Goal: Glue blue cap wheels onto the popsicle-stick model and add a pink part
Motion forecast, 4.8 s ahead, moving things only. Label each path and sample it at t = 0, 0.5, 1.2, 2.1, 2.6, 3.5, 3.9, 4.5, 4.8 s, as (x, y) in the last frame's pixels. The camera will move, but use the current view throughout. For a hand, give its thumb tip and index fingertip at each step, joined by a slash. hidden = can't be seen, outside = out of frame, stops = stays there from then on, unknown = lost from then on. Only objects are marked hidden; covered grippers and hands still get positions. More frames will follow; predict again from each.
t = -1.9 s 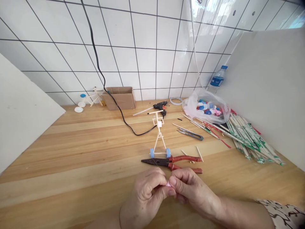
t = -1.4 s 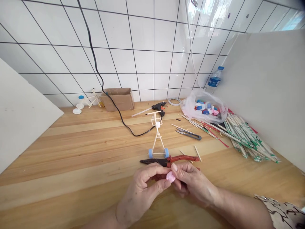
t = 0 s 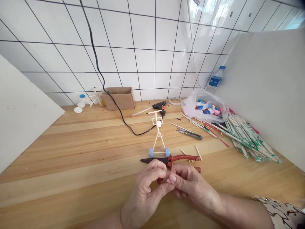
small pink clay piece: (169, 181) (169, 177) (168, 180) (168, 178) (169, 179) (168, 177) (167, 174) (167, 181) (168, 176)
left hand: (172, 182)/(173, 184) (172, 181)/(173, 177) (172, 182)/(174, 186) (170, 180)/(177, 177) (171, 181)/(178, 176) (170, 179)/(176, 179) (169, 180)/(171, 169) (168, 182)/(178, 176) (171, 180)/(172, 174)
right hand: (171, 176)/(174, 187) (171, 168)/(173, 187) (169, 178)/(175, 191) (170, 177)/(173, 182) (172, 172)/(174, 181) (168, 175)/(172, 184) (168, 170)/(170, 180) (169, 178)/(172, 183) (170, 171)/(173, 181)

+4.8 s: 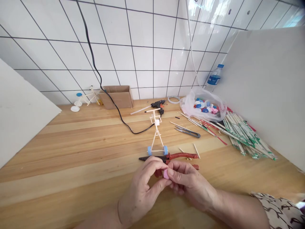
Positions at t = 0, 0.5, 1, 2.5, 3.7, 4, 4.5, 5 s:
left hand: (168, 178)/(170, 172) (169, 179)/(172, 182) (166, 176)/(172, 174) (167, 176)/(172, 172) (167, 175)/(170, 171) (166, 172)/(169, 171) (167, 173)/(171, 172) (168, 177)/(169, 178)
right hand: (168, 169)/(171, 179) (166, 176)/(171, 181) (169, 168)/(169, 179) (170, 165)/(172, 176) (169, 167)/(172, 176) (169, 167)/(171, 176) (168, 168)/(172, 177) (167, 174)/(172, 181)

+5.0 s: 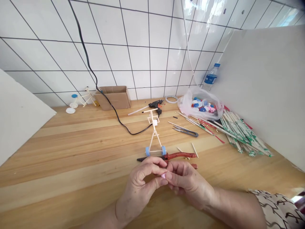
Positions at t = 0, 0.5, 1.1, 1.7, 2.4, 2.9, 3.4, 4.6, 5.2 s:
small pink clay piece: (163, 176) (163, 173) (165, 171) (164, 169) (164, 170) (163, 167) (164, 170) (162, 178) (164, 173)
left hand: (166, 178)/(167, 178) (167, 177)/(168, 177) (162, 170)/(168, 168) (162, 170)/(166, 164) (164, 173)/(167, 171) (164, 168)/(167, 169) (164, 171)/(166, 172) (165, 180)/(170, 177) (166, 177)/(171, 169)
right hand: (165, 174)/(170, 181) (165, 169)/(169, 178) (165, 167)/(169, 176) (165, 167)/(169, 175) (164, 169)/(168, 176) (169, 158)/(167, 173) (161, 171)/(168, 176) (163, 177)/(166, 180) (164, 169)/(167, 175)

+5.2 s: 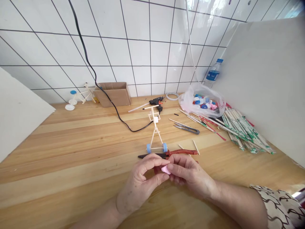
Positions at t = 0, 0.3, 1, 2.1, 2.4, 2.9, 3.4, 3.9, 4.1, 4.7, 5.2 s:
small pink clay piece: (166, 170) (166, 170) (167, 168) (163, 162) (165, 163) (167, 172) (167, 172) (165, 170) (166, 166) (164, 167) (164, 173)
left hand: (168, 174)/(173, 166) (167, 172)/(172, 166) (166, 171)/(173, 166) (167, 164)/(171, 168) (164, 161)/(167, 168) (169, 170)/(169, 179) (168, 169)/(169, 178) (165, 161)/(165, 176) (165, 161)/(164, 175) (166, 170)/(168, 166) (166, 178)/(171, 171)
right hand: (166, 166)/(169, 172) (167, 165)/(170, 172) (167, 167)/(170, 172) (171, 153)/(167, 171) (168, 167)/(168, 162) (167, 178)/(170, 173) (168, 174)/(168, 171) (168, 175)/(163, 170) (167, 169)/(165, 170) (166, 167)/(168, 174) (167, 172)/(170, 178)

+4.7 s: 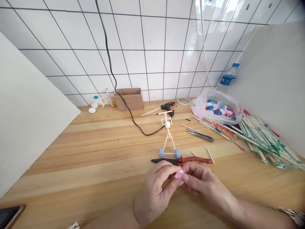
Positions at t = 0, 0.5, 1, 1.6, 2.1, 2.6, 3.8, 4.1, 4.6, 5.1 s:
small pink clay piece: (179, 174) (179, 180) (179, 179) (180, 176) (180, 178) (181, 183) (179, 176) (179, 179) (180, 177) (180, 172)
left hand: (181, 177)/(183, 173) (181, 186)/(186, 179) (181, 183)/(186, 178) (180, 181)/(184, 180) (182, 183)/(187, 179) (184, 185)/(187, 183) (182, 180)/(184, 177) (182, 181)/(184, 181) (181, 178)/(182, 181) (178, 172)/(180, 173)
right hand: (181, 174)/(183, 182) (182, 180)/(184, 186) (183, 176)/(182, 183) (185, 167)/(184, 182) (180, 180)/(184, 184) (180, 180)/(184, 188) (180, 174)/(183, 183) (180, 176)/(183, 184) (180, 175)/(184, 182) (183, 179)/(182, 180)

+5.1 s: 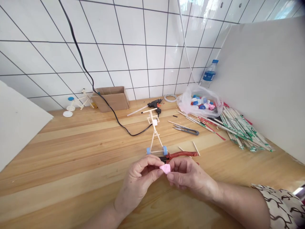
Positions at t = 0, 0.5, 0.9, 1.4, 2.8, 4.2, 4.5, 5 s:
small pink clay piece: (165, 169) (165, 169) (167, 181) (167, 173) (169, 172) (167, 185) (167, 187) (168, 192)
left hand: (164, 169)/(165, 170) (164, 168)/(167, 167) (169, 180)/(171, 179) (167, 173)/(167, 174) (168, 176)/(169, 174) (168, 182)/(169, 180) (169, 185)/(170, 183) (171, 191)/(169, 186)
right hand: (167, 175)/(168, 176) (170, 167)/(169, 176) (171, 174)/(171, 185) (169, 178)/(170, 181) (169, 179)/(171, 180) (172, 177)/(172, 184) (170, 184)/(170, 186) (171, 189)/(171, 191)

